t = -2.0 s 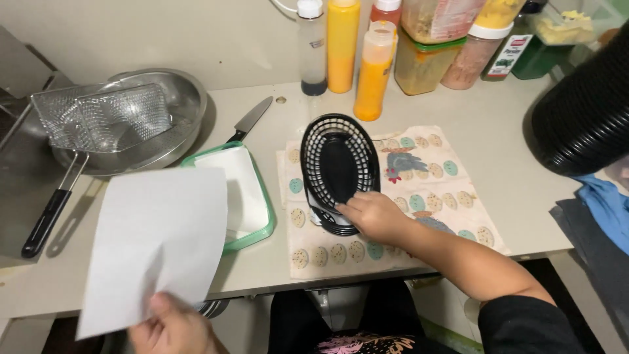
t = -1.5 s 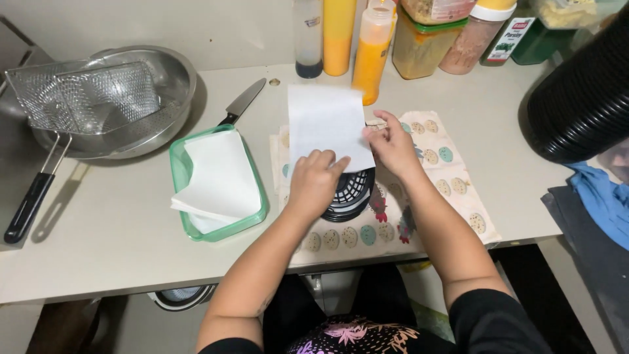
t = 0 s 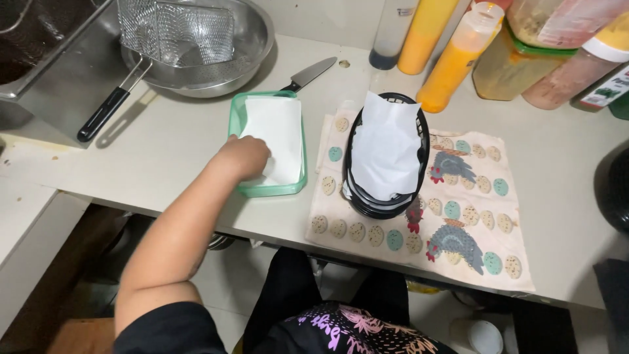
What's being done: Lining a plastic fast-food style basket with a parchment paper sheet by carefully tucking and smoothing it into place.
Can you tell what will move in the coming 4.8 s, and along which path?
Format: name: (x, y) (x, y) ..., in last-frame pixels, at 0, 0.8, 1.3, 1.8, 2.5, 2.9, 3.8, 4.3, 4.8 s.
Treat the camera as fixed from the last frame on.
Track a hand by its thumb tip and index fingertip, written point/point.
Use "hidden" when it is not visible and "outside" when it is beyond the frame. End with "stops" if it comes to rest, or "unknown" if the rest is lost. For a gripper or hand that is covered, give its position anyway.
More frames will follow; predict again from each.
black oval plastic basket: hidden outside (392, 156) (389, 156) (385, 162) stops
white parchment paper sheet: (272, 138) (268, 151) (272, 149) (252, 122) (406, 137) (402, 146) (372, 157) (380, 155) (388, 141)
left hand: (257, 163)/(263, 164) (248, 185)/(246, 194) (253, 191)/(255, 190) (217, 110)/(212, 113) (383, 190)/(382, 190) (426, 174)/(438, 135) (396, 181)/(390, 145) (394, 152)/(398, 127) (346, 123)/(351, 128)

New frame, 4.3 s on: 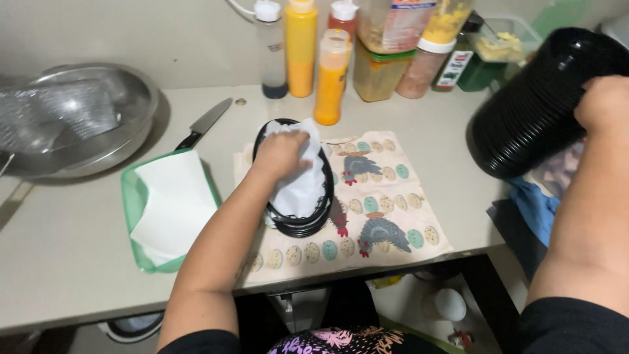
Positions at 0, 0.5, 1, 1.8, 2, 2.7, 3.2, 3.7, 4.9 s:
black oval plastic basket: (585, 69) (472, 102) (306, 150) (295, 176) stops
white parchment paper sheet: (295, 172) (298, 157) (298, 157) hidden hidden hidden hidden hidden hidden
white parchment paper sheet: (173, 205) (173, 205) (173, 205) (173, 200) (170, 199) (177, 197) (143, 122) (313, 159) (303, 162)
left hand: (306, 165)/(302, 142) (255, 152)/(262, 155) (232, 151)/(224, 146) (205, 169)/(193, 176) (207, 167)/(195, 179) (195, 174)/(193, 183) (174, 145)/(168, 140) (263, 183)/(276, 182) (315, 220)/(317, 165)

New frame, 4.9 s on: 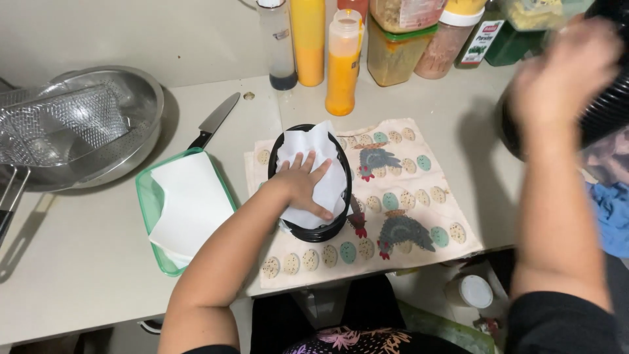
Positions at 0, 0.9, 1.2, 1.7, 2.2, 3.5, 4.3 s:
black oval plastic basket: hidden (539, 11) (317, 153) (311, 173) (310, 173) (313, 185) (308, 180)
white parchment paper sheet: (313, 175) (260, 218) (260, 218) hidden hidden hidden hidden
white parchment paper sheet: (190, 205) (190, 205) (179, 217) (185, 223) (188, 217) (299, 168) (308, 181)
left hand: (330, 221)/(330, 160) (238, 186)/(219, 198) (239, 214)/(226, 208) (239, 182)/(232, 179) (230, 181)/(221, 181) (292, 201)/(281, 194) (328, 219)/(315, 157)
right hand: (525, 82)/(542, 58) (500, 48)/(530, 31) (313, 203)/(314, 192) (285, 231)/(296, 217) (303, 241)/(307, 220) (351, 168)/(349, 155) (331, 227)/(329, 192)

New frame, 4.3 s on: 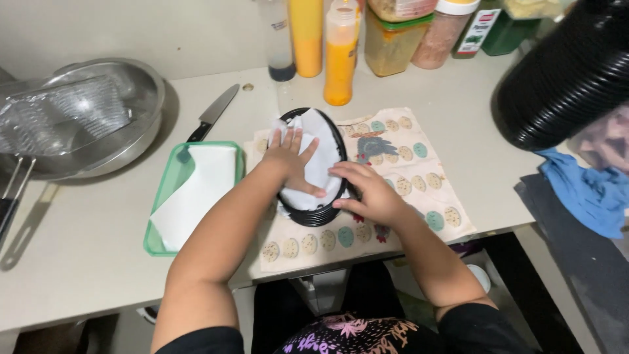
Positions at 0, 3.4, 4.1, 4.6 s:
green plastic container of paper sheets: (194, 197) (194, 197) (194, 197) (211, 182)
black oval plastic basket: (309, 160) (311, 136) stops
white parchment paper sheet: (309, 159) (310, 133) stops
right hand: (331, 204)/(328, 171) (377, 172)/(382, 164) (389, 168)/(396, 144) (393, 173)/(394, 151)

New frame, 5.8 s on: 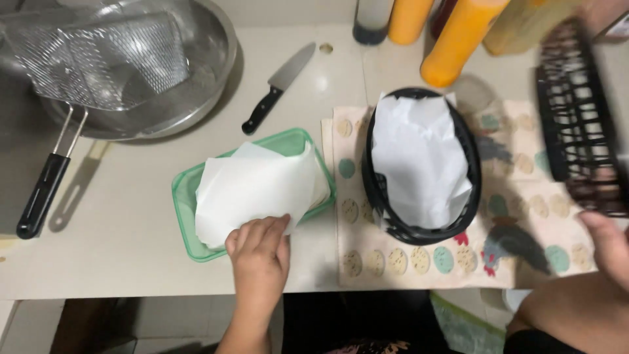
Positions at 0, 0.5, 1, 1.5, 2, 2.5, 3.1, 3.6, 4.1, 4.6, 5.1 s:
green plastic container of paper sheets: (254, 194) (254, 194) (254, 194) (254, 194) (254, 194) (254, 194) (254, 194) (254, 194) (254, 194) (309, 194) (320, 206)
black oval plastic basket: (582, 118) (446, 151) (468, 162) (458, 153) (471, 160) (471, 160) (471, 160) (457, 151) (435, 145) stops
white parchment paper sheet: (255, 192) (254, 70) (520, 70) (428, 108) (420, 105) (418, 87) (427, 114) (433, 141) (411, 141) (430, 137) (430, 137)
left hand: (282, 232)/(287, 218) (262, 155)/(258, 142) (414, 132)/(413, 125) (403, 134)/(401, 130) (375, 132)/(387, 121) (373, 88)/(386, 70) (388, 143)/(394, 129) (468, 164)/(441, 123) (423, 172)/(432, 127) (334, 158)/(324, 129) (309, 191)/(300, 185)
right hand: (571, 214)/(575, 186) (420, 215)/(405, 200) (434, 192)/(420, 159) (439, 221)/(420, 204) (464, 87)/(466, 85) (461, 81)/(457, 80) (459, 100)/(466, 72) (464, 124)/(459, 101) (533, 87)/(522, 79) outside outside

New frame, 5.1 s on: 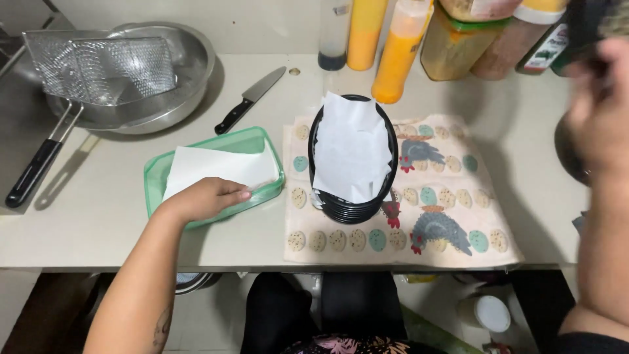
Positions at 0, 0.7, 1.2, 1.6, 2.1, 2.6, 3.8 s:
green plastic container of paper sheets: (214, 177) (220, 191) stops
black oval plastic basket: (604, 29) (359, 150) (355, 158) stops
white parchment paper sheet: (218, 173) (217, 180) (197, 160) (259, 115) (361, 145) (350, 155) (354, 143)
left hand: (249, 191)/(247, 189) (233, 203)/(229, 201) (169, 161)/(158, 172) (290, 183)/(308, 178) (329, 203)/(321, 186) (382, 167)/(371, 134) (350, 177)/(351, 159)
right hand: (547, 83)/(557, 81) (341, 210)/(335, 173) (417, 129)/(405, 112) (442, 100)/(404, 91) (382, 133)/(379, 111) (400, 117)/(403, 91) outside

